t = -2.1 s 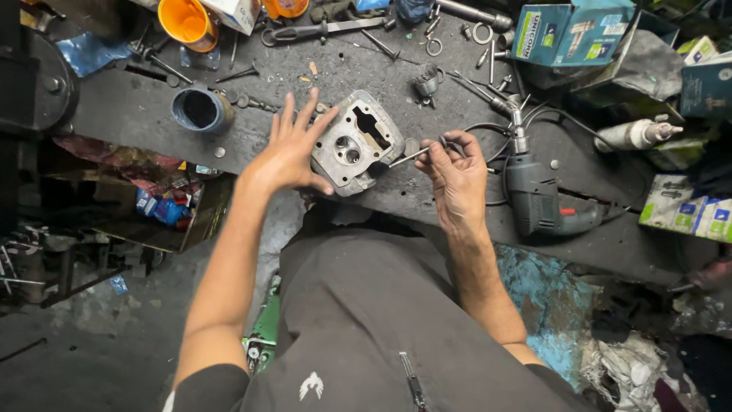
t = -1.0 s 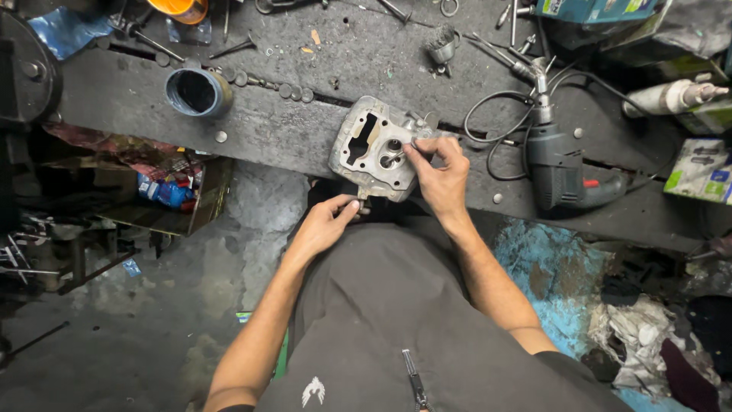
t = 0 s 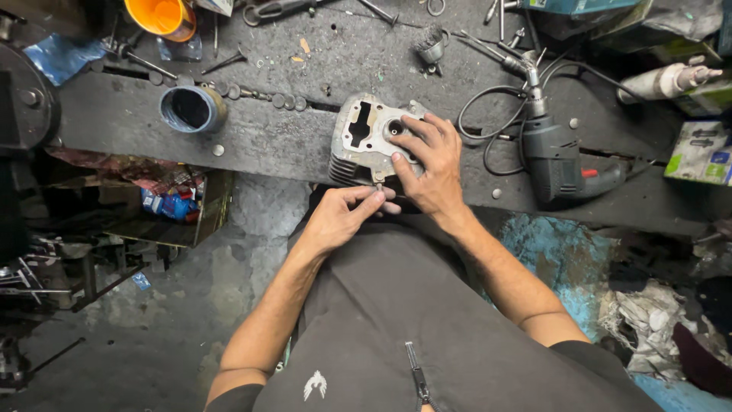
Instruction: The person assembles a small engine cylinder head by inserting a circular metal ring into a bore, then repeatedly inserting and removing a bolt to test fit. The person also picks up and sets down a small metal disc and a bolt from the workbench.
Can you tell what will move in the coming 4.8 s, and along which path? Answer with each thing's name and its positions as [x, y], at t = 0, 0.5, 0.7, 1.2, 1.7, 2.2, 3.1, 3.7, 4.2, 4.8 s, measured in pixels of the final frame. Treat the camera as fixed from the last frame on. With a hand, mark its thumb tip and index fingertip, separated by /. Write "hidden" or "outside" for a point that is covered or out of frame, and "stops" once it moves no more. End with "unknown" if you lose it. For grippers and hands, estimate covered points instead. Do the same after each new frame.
aluminium engine cylinder head: [375, 140] [381, 110] [385, 99] [388, 95] [383, 112] [364, 134] [363, 175] stops
left hand: [382, 194]/[393, 195] [367, 149]/[379, 75] [366, 142]/[380, 65] [372, 132]/[382, 55] [392, 155]/[380, 83] [358, 165]/[335, 152] [365, 207]/[364, 199] [369, 205]/[368, 195] stops
right hand: [394, 157]/[394, 140] [415, 80]/[402, 79] [416, 67]/[403, 71] [416, 64]/[405, 65] [413, 79]/[397, 80] [401, 118]/[393, 111] [378, 198]/[386, 188] stops

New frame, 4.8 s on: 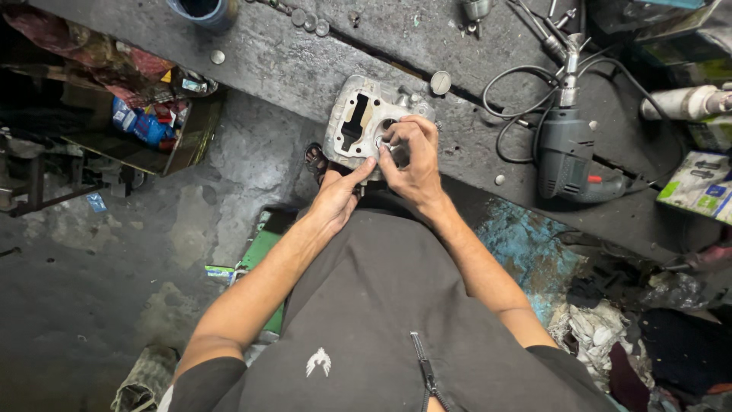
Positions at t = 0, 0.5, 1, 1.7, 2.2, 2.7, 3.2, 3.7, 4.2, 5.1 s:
bolt-like steel engine valve: [388, 143] [388, 143] [389, 139] [389, 139] [389, 140] [458, 105] [568, 48] [404, 127] [394, 134] [388, 137]
right hand: [383, 148]/[395, 141] [384, 148]/[394, 141] [385, 147]/[394, 134] [386, 146]/[394, 132] [386, 145]/[396, 133] [379, 142]/[383, 128] [617, 57]/[641, 45] [397, 123]/[417, 120] [389, 146]/[397, 128] [386, 156]/[388, 137]

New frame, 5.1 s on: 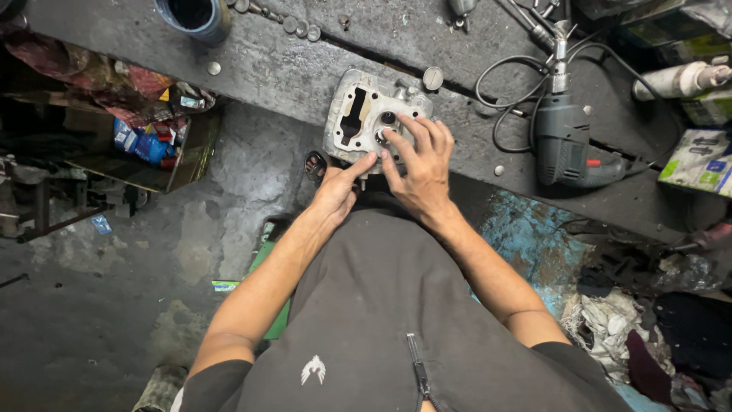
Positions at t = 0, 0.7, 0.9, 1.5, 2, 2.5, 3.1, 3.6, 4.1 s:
aluminium engine cylinder head: [375, 122] [375, 122] [375, 121] [376, 121] [376, 123] [375, 122] [362, 97] [394, 117] [380, 118]
bolt-like steel engine valve: [384, 135] [385, 134] [385, 135] [387, 133] [387, 134] [610, 14] [485, 110] [511, 55] [504, 40]
left hand: [372, 156]/[367, 141] [372, 157]/[361, 133] [372, 157]/[364, 138] [373, 156]/[363, 136] [371, 155]/[365, 141] [368, 152]/[371, 145] [362, 77]/[343, 41] [406, 123]/[399, 73] [367, 170]/[319, 98]
right hand: [383, 154]/[385, 135] [382, 147]/[386, 127] [383, 144]/[387, 128] [383, 142]/[388, 130] [383, 142]/[389, 126] [628, 21]/[625, 8] [477, 109]/[479, 102] [506, 45]/[511, 38] [496, 32]/[497, 23]

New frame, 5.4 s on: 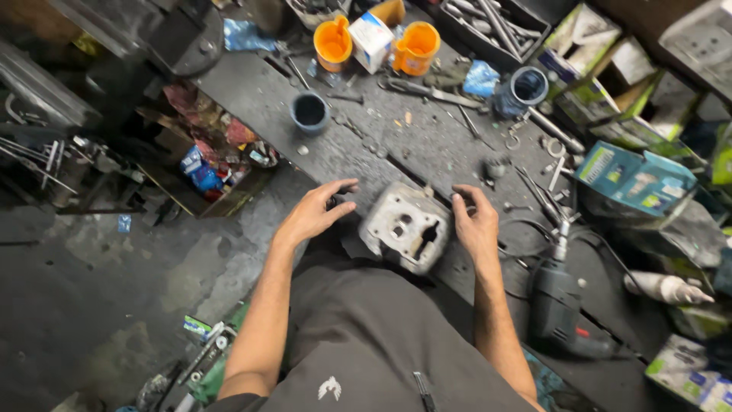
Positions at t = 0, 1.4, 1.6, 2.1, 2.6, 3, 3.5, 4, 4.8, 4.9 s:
steel engine valve with disc head: [296, 71] [291, 65] [295, 65] [280, 45] [281, 49] [353, 139] [443, 212] [412, 225] [403, 233] [402, 234]
left hand: [353, 208]/[354, 182] [291, 72]/[290, 60] [296, 67]/[293, 59] [286, 68]/[284, 54] [290, 70]/[282, 59] [358, 146]/[357, 131] [367, 218]/[367, 206] [372, 245]/[371, 236] [377, 250]/[380, 239] [377, 252]/[379, 239]
right hand: [457, 196]/[459, 187] [400, 170]/[418, 154] [399, 169]/[415, 154] [399, 169]/[413, 156] [397, 170]/[408, 158] [372, 170]/[383, 143] [450, 205]/[455, 202] [407, 223]/[417, 228] [408, 251]/[404, 236] [405, 252]/[405, 240]

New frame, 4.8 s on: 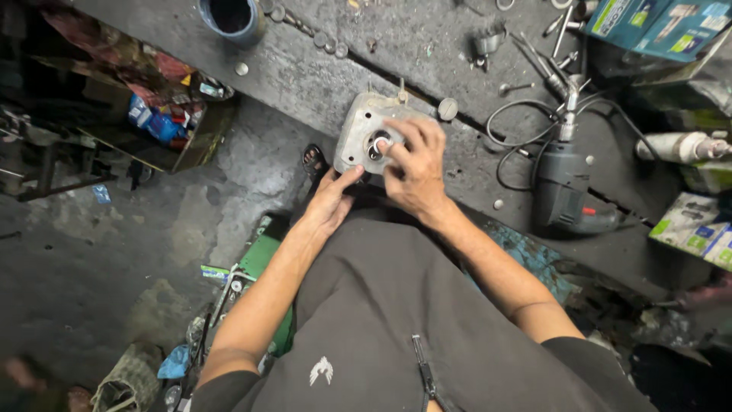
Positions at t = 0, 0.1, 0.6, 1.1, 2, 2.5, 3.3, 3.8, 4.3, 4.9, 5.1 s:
steel engine valve with disc head: [382, 144] [381, 146] [380, 150] [380, 152] [378, 152] [379, 151] [379, 152] [380, 151] [380, 149] [425, 150] [420, 149]
right hand: [393, 163]/[385, 148] [390, 166]/[387, 152] [379, 169]/[382, 152] [374, 164]/[381, 149] [377, 162]/[382, 145] [377, 162]/[383, 143] [378, 159]/[384, 143] [378, 160]/[385, 144] [374, 160]/[383, 138] [447, 138]/[444, 114] [436, 139]/[446, 119]

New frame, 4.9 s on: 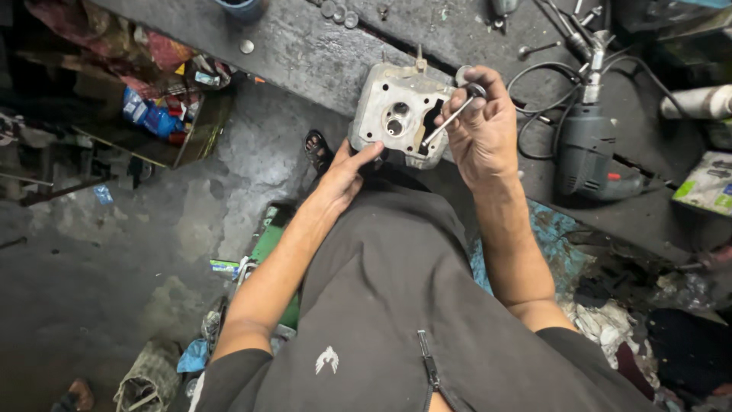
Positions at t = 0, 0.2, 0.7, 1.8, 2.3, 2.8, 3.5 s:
steel engine valve with disc head: [451, 118] [444, 118] [417, 109] [394, 122] [409, 119] [423, 115] hidden
left hand: [379, 146]/[374, 127] [378, 147]/[373, 131] [377, 146]/[371, 130] [375, 143]/[372, 128] [378, 140]/[373, 125] [382, 115]/[377, 96] [273, 62]/[274, 61]
right hand: [476, 103]/[470, 78] [463, 106]/[470, 84] [423, 103]/[440, 99] [395, 138]/[399, 123] outside [432, 117]/[431, 106] [469, 11]/[461, 10]

